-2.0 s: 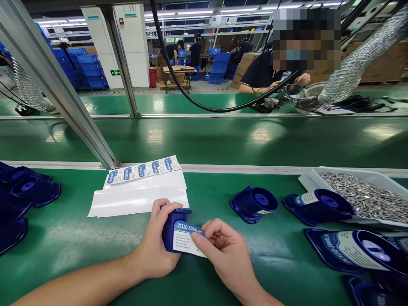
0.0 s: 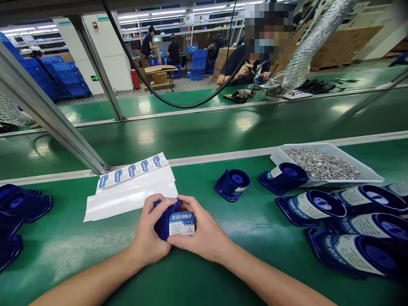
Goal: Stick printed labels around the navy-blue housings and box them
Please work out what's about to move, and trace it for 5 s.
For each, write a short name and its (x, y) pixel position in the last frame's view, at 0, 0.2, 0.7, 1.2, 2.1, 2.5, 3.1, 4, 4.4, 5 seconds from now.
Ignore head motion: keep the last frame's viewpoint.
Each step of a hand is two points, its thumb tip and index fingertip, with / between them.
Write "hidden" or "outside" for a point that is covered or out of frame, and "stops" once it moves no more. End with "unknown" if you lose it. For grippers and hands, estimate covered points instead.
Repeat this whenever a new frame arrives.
navy-blue housing: (173, 222) (174, 222) (169, 205) (174, 207) (174, 224) (174, 225) (176, 225) (182, 234) (182, 231) (183, 238)
printed blue and white label: (182, 224) (182, 223) (175, 205) (179, 206) (179, 225) (180, 227) (182, 224) (188, 234) (185, 232) (188, 239)
left hand: (169, 231)/(176, 202) (172, 229)/(178, 204) (178, 219)/(154, 187) (171, 220)/(167, 188) (177, 232)/(171, 217) (178, 236)/(169, 224) (182, 236)/(160, 218) (186, 221)/(162, 222) (180, 215)/(164, 223) (179, 215)/(167, 223)
right hand: (170, 239)/(175, 199) (171, 238)/(178, 202) (177, 228)/(178, 191) (181, 226)/(184, 199) (179, 240)/(176, 209) (180, 245)/(177, 214) (183, 243)/(179, 216) (189, 226)/(184, 218) (182, 252)/(177, 221) (181, 230)/(179, 222)

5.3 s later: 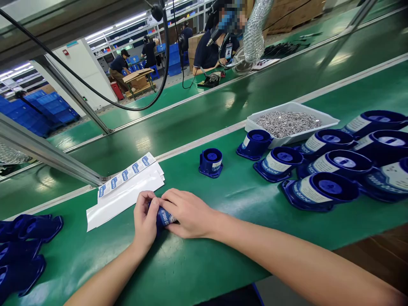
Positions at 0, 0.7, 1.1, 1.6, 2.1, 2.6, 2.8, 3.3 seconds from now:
navy-blue housing: (165, 217) (170, 224) (168, 219) (168, 231) (167, 204) (163, 211) (161, 215) (157, 216)
printed blue and white label: (168, 217) (174, 225) (173, 219) (171, 240) (168, 207) (165, 215) (164, 220) (158, 221)
left hand: (156, 197)/(156, 201) (161, 206)/(161, 202) (150, 198)/(157, 197) (142, 193)/(148, 191) (151, 204)/(157, 189) (147, 212)/(152, 190) (149, 214)/(155, 197) (155, 208)/(155, 200)
right hand: (169, 225)/(159, 206) (161, 220)/(173, 211) (168, 211)/(164, 198) (189, 248)/(149, 208) (167, 240)/(165, 181) (170, 232)/(160, 186) (170, 230)/(156, 190) (168, 229)/(152, 190)

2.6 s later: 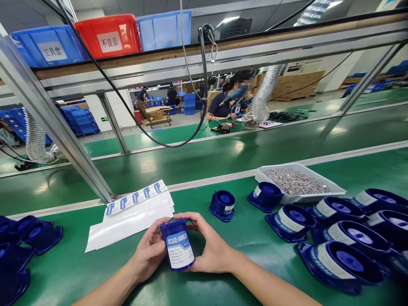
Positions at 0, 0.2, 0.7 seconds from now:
navy-blue housing: (177, 245) (175, 249) (168, 249)
printed blue and white label: (179, 250) (177, 255) (169, 255)
left hand: (164, 241)/(169, 218) (164, 244)/(169, 227) (169, 239)/(167, 230)

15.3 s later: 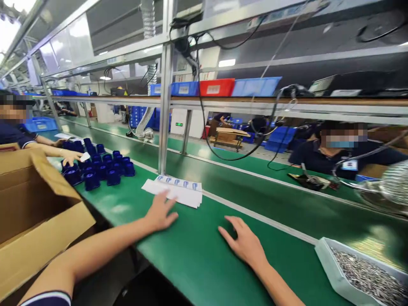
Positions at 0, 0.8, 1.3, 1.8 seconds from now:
left hand: (174, 217)/(174, 199) (162, 198)/(156, 184) (156, 197)/(153, 190) (155, 196)/(153, 191)
right hand: (219, 226)/(221, 218) (199, 222)/(203, 205) (199, 225)/(205, 212) (202, 216)/(207, 205)

